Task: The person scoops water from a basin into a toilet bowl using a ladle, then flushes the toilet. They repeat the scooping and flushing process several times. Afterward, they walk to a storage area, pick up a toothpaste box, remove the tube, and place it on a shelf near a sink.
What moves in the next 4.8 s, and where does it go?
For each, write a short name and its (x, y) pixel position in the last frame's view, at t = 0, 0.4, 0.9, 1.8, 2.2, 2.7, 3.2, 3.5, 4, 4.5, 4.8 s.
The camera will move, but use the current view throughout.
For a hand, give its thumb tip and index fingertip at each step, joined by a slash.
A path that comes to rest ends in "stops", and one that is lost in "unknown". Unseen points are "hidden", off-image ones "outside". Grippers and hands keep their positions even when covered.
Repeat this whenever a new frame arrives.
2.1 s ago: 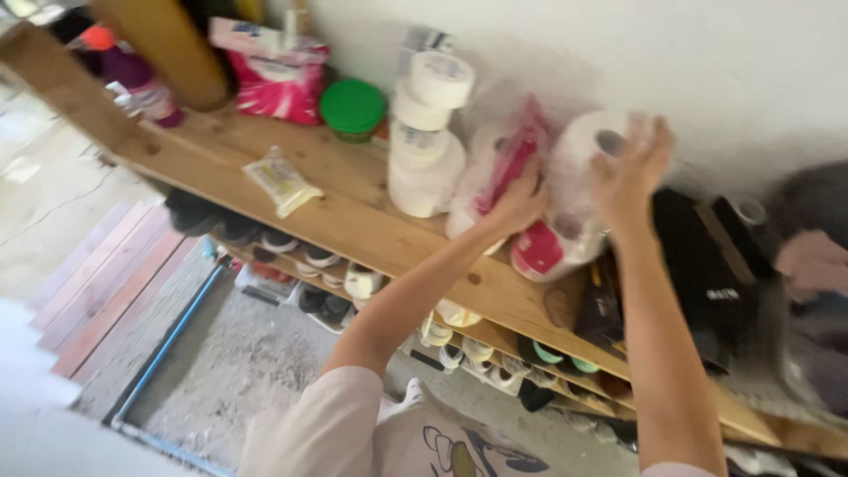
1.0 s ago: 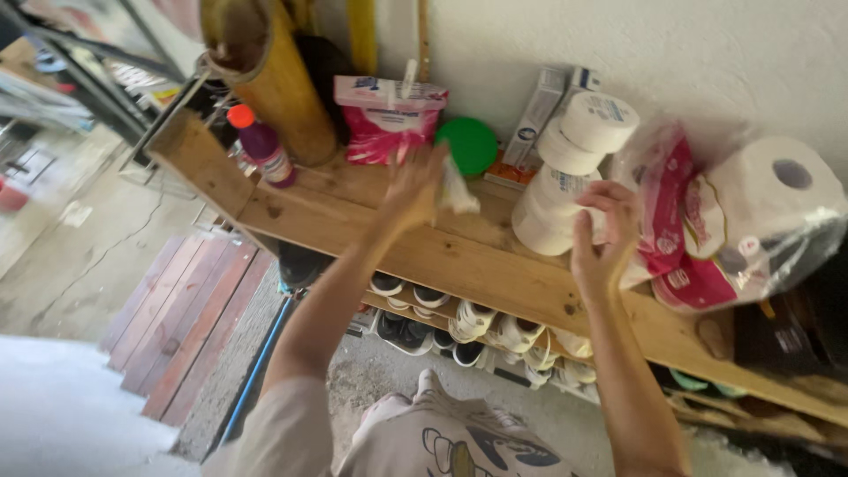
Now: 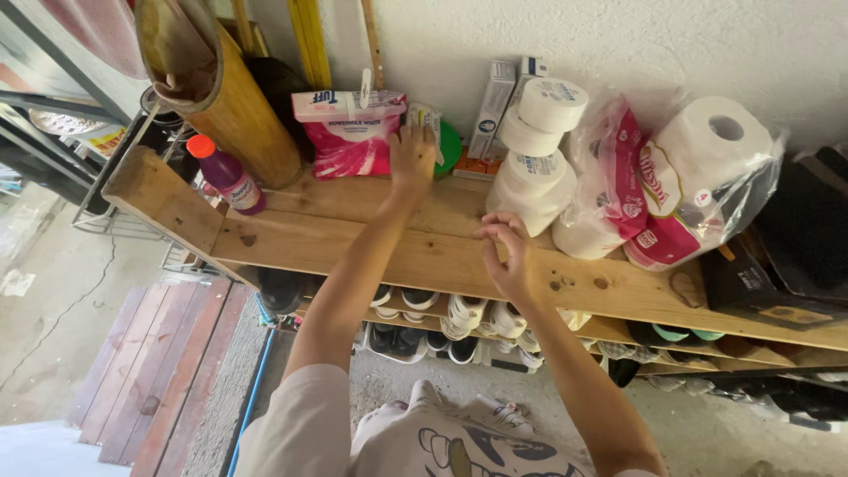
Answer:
Sensodyne toothpaste box: (492, 109) (492, 109) (499, 96) (513, 234) (526, 263) (544, 278) (641, 318) (777, 380) outside outside outside
left hand: (426, 151)/(428, 124) (477, 153)/(480, 151) (516, 90)/(492, 74) (517, 208)/(502, 186) (539, 282)/(535, 240) (560, 309)/(552, 261) (642, 345)/(649, 297) (776, 412)/(783, 365) outside outside outside
right hand: (486, 240)/(480, 234) (528, 259)/(524, 250) (552, 270)/(547, 261) (518, 265)/(510, 244) (578, 274)/(569, 254) (581, 292)/(582, 257) (688, 341)/(697, 309) outside outside outside outside

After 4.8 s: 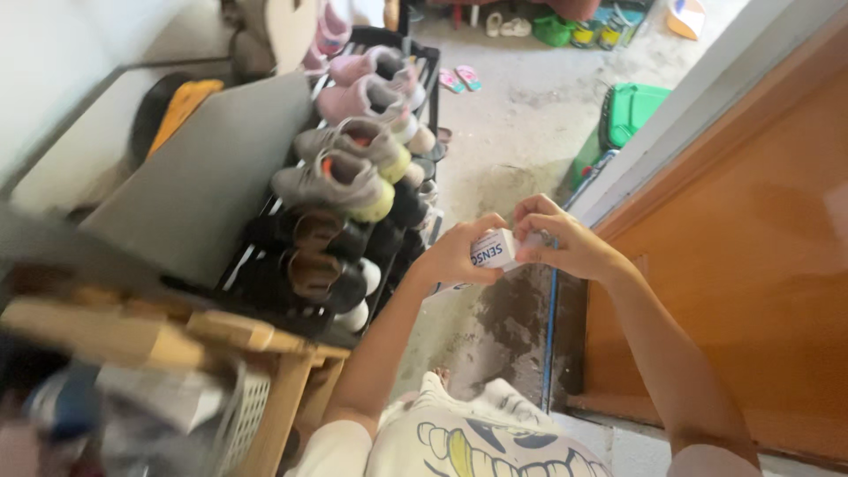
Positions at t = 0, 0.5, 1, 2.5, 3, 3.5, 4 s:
Sensodyne toothpaste box: (485, 252) (543, 121) (605, 40) outside outside outside outside
left hand: (497, 274)/(503, 234) (549, 144)/(561, 107) (609, 58)/(618, 29) outside outside outside outside
right hand: (519, 258)/(521, 242) (566, 131)/(570, 113) (623, 41)/(629, 29) outside outside outside outside

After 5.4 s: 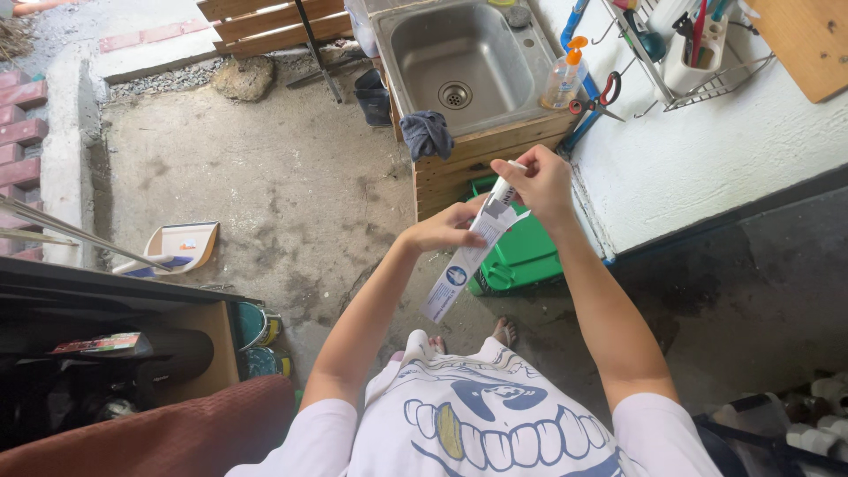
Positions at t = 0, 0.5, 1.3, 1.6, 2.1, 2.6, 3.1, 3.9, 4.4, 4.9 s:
Sensodyne toothpaste box: (466, 262) (446, 225) (446, 217) (569, 190) (553, 182) (560, 222) (557, 280) (483, 277) (479, 284) (504, 218)
Sensodyne toothpaste tube: (504, 189) (451, 163) (428, 141) (434, 152) (442, 146) (460, 152) (471, 201) (440, 236) (429, 239) (425, 205)
green trash bin lid: (521, 245) (521, 245) (521, 245) (521, 245) (521, 245) (521, 245) (521, 245) (521, 245) (530, 219) (531, 181)
left hand: (476, 244)/(499, 227) (418, 198)/(458, 171) (393, 172)/(437, 137) (436, 173)/(432, 127) (447, 166)/(412, 104) (468, 168)/(435, 119) (473, 204)/(464, 180) (438, 235)/(432, 220) (424, 237)/(419, 223) (418, 204)/(414, 188)
right hand: (498, 163)/(515, 171) (480, 223)/(486, 224) (473, 260)/(473, 221) (548, 241)/(537, 214) (541, 231)/(529, 210) (546, 249)/(539, 240) (532, 276)/(531, 278) (489, 293)/(493, 274) (508, 291)/(499, 272) (533, 206)/(535, 200)

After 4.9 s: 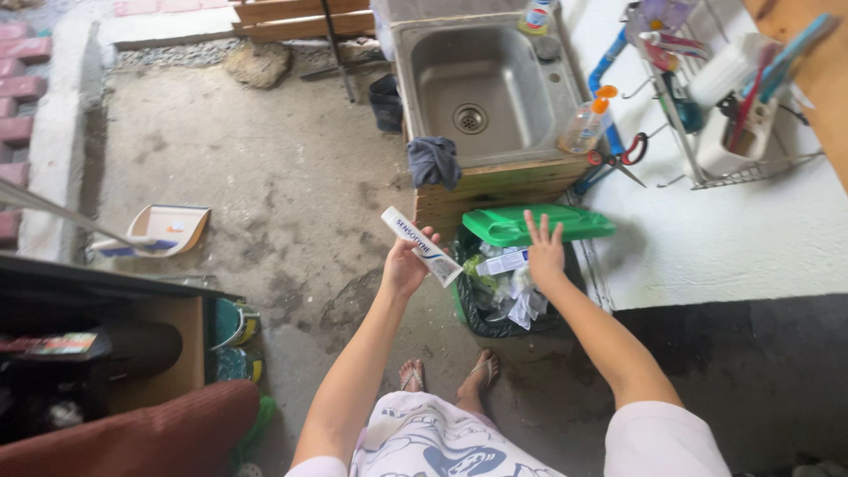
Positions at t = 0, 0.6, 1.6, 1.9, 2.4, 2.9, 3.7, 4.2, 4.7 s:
Sensodyne toothpaste tube: (421, 245) (403, 238) (375, 72) (353, 13) outside outside outside outside hidden
green trash bin lid: (537, 223) (514, 254) stops
left hand: (414, 244)/(413, 224) (394, 233)/(400, 213) (347, 96)/(347, 91) (332, 44)/(334, 40) outside outside outside outside outside
right hand: (535, 255)/(538, 249) (434, 254)/(425, 251) (419, 68)/(413, 69) outside outside outside outside outside unknown

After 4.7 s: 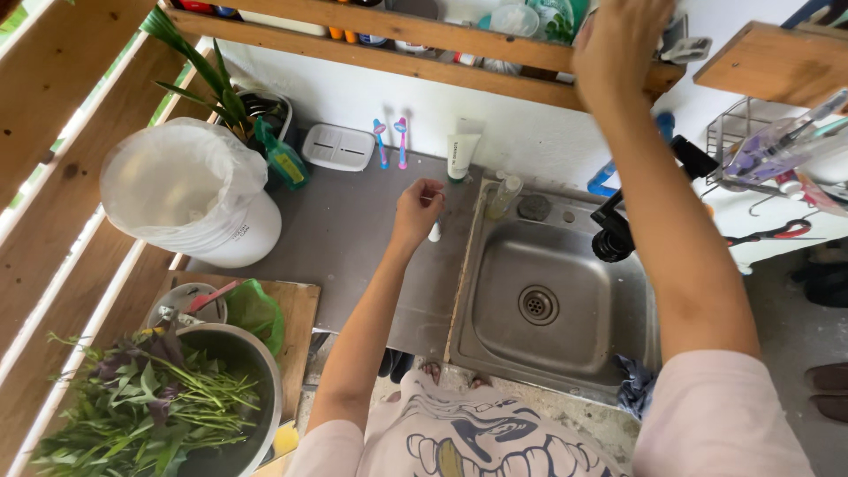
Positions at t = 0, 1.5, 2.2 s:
small red and blue toothpaste tube: (435, 225) (465, 170) (473, 167)
left hand: (439, 199)/(438, 189) (462, 155)/(465, 146) (523, 261)/(536, 225)

